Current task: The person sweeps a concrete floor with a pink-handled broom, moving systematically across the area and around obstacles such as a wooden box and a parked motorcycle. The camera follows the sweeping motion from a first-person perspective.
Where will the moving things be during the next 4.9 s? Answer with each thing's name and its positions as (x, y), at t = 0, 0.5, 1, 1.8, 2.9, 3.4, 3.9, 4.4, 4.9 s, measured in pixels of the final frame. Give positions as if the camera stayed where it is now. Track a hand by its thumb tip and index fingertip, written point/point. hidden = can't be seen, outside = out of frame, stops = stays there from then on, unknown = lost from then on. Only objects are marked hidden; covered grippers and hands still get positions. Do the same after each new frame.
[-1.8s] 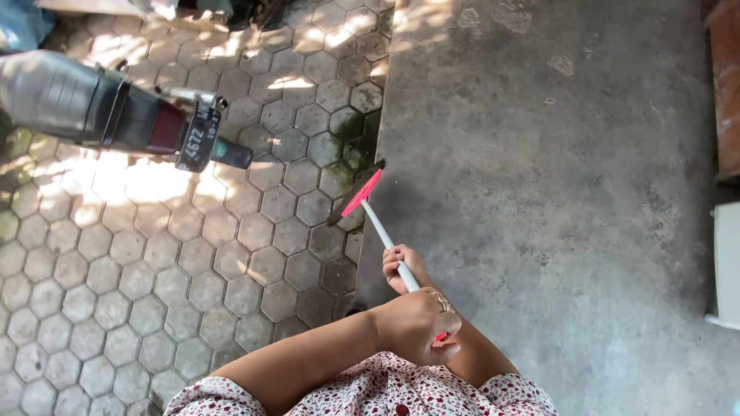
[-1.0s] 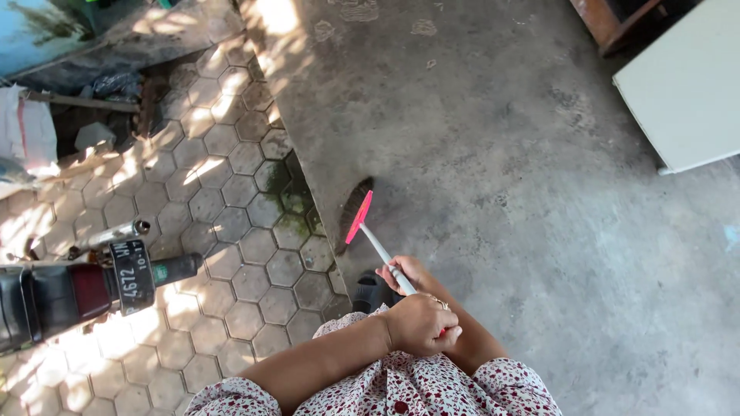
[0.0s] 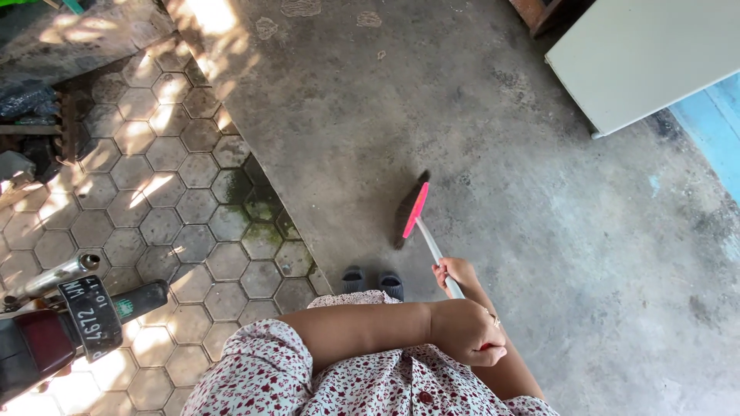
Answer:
pink broom with white handle: (422, 226) (394, 199) (383, 224) (498, 229) (510, 250) (453, 212) (476, 231) (515, 210) (389, 151)
left hand: (500, 352)/(478, 349) (475, 350)/(446, 345) (495, 340)/(472, 337) (600, 370)/(568, 364) (601, 386)/(574, 378) (576, 365)/(546, 357) (588, 369)/(560, 362) (573, 344)/(547, 340) (485, 275)/(462, 274)
right hand: (441, 263)/(438, 265) (406, 252)/(409, 254) (407, 271)/(407, 276) (509, 279)/(505, 283) (519, 299)/(515, 305) (469, 268)/(471, 270) (490, 281)/(491, 283) (510, 271)/(507, 276) (411, 215)/(412, 215)

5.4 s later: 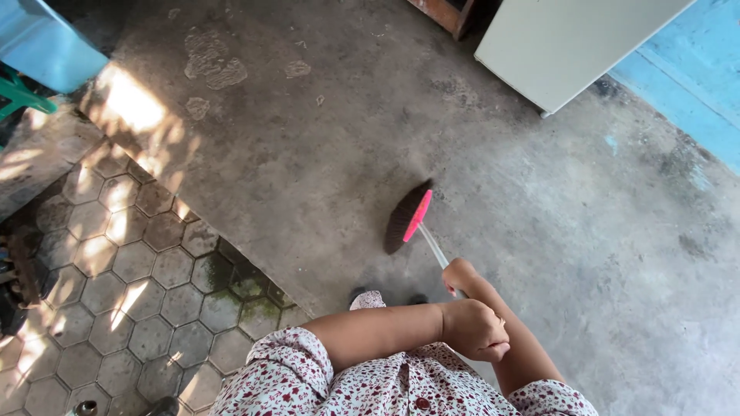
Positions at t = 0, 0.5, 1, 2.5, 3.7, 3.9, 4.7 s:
pink broom with white handle: (424, 230) (384, 194) (413, 200) (453, 158) (481, 141) (499, 128) (451, 93)
left hand: (503, 347)/(485, 345) (511, 324)/(492, 326) (544, 299)/(525, 302) (513, 245)/(496, 247) (541, 239)/(520, 241) (546, 226)/(524, 227) (522, 185)/(504, 189)
right hand: (450, 284)/(453, 292) (416, 255)/(419, 256) (447, 252)/(448, 252) (462, 225)/(460, 232) (478, 209)/(479, 215) (487, 198)/(488, 205) (459, 165)/(458, 166)

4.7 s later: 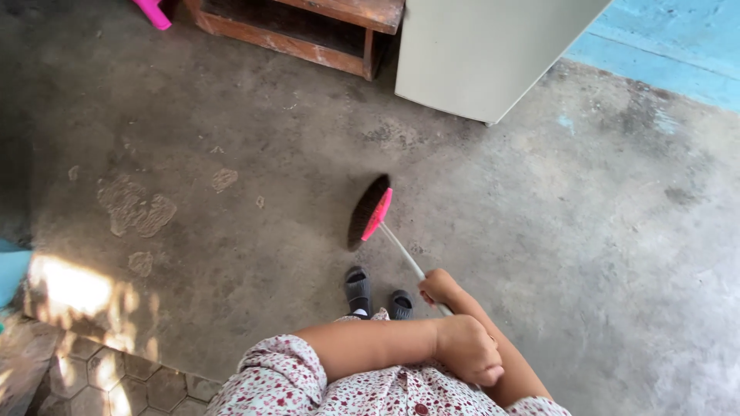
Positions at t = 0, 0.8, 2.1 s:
pink broom with white handle: (386, 229) (363, 186) (371, 153)
left hand: (498, 369)/(481, 365) (469, 334)/(448, 332) (503, 265)/(484, 269)
right hand: (425, 290)/(425, 295) (405, 254)/(404, 258) (418, 218)/(419, 219)

